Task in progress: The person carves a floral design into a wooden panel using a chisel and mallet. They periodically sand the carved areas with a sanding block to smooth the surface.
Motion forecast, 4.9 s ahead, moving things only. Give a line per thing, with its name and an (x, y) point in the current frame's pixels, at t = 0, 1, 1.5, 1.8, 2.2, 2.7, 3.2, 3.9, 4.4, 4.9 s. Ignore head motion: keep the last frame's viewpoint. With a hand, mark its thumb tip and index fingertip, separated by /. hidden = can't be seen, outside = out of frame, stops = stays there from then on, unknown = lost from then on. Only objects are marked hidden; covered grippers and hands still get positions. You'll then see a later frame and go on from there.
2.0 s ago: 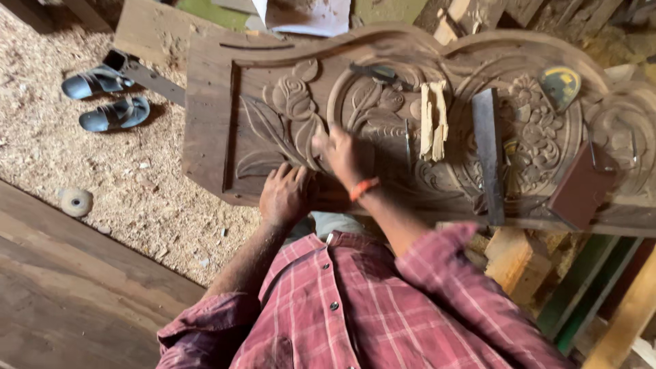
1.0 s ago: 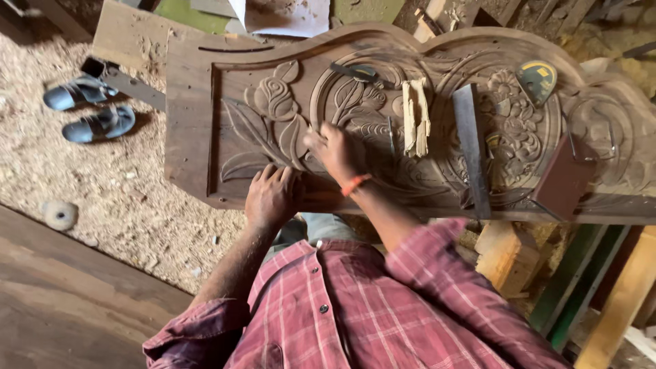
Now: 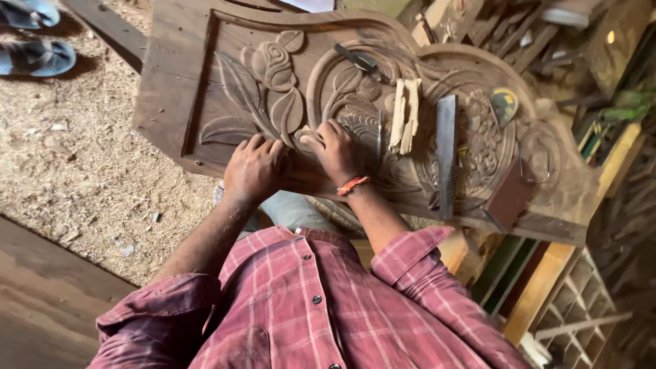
small folded piece of sandpaper: (306, 136) (322, 152) (324, 137) (315, 133) (319, 135) (313, 110) (308, 78) (381, 136) (370, 136) (329, 165)
left hand: (287, 160)/(280, 152) (272, 155)/(266, 151) (272, 152)/(266, 152) (272, 150)/(265, 150) (270, 147)/(262, 149) (271, 153)/(262, 153) (270, 157)/(264, 155) (235, 142)/(219, 127) (234, 132)/(223, 118) (327, 179)/(321, 161)
right hand: (309, 142)/(325, 142) (312, 148)/(332, 144) (311, 139)/(331, 132) (309, 137)/(331, 132) (307, 127)/(325, 123) (307, 110)/(327, 111) (305, 91)/(324, 93) (379, 137)/(373, 130) (370, 140)/(366, 133) (334, 168)/(326, 167)

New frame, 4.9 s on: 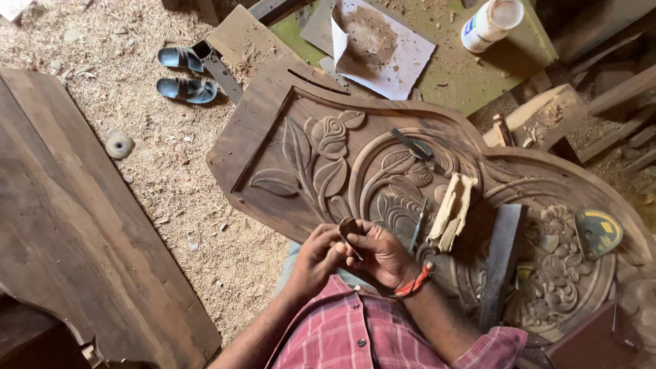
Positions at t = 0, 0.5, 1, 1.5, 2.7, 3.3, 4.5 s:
small folded piece of sandpaper: (350, 233) (365, 272) (328, 216) (327, 213) (337, 161) (326, 241) (268, 224)
left hand: (343, 247)/(345, 226) (354, 269)/(356, 260) (341, 217)/(328, 214) (338, 209)/(323, 211) (341, 166)/(331, 167) (319, 236)/(324, 235) (273, 240)/(228, 216)
right hand: (352, 238)/(346, 234) (362, 263)/(353, 273) (393, 252)/(397, 248) (392, 252)/(395, 250) (394, 246)/(400, 238) (326, 259)/(328, 239) (281, 225)/(259, 211)

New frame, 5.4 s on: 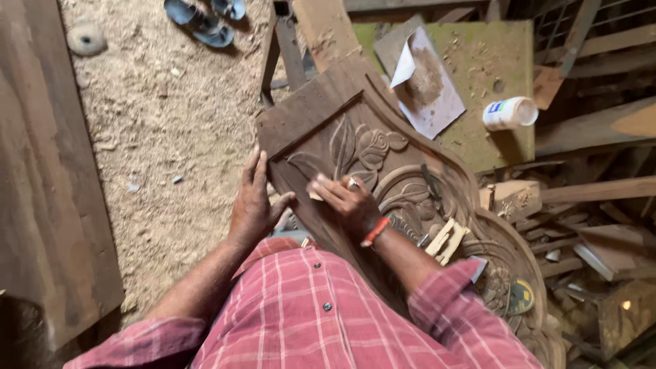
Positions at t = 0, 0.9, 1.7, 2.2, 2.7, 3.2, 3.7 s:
small folded piece of sandpaper: (317, 194) (310, 168) (305, 165) (292, 165) (323, 186) (330, 152) (327, 152)
left hand: (293, 197)/(259, 152) (294, 197)/(259, 150) (294, 196)/(260, 152) (294, 194)/(263, 148) (295, 196)/(264, 149) (290, 192)/(266, 152) (293, 193)/(278, 157)
right hand: (319, 191)/(301, 177) (324, 175)/(308, 161) (317, 177)/(306, 163) (314, 177)/(300, 160) (333, 190)/(317, 172) (345, 168)/(337, 146) (342, 160)/(334, 134)

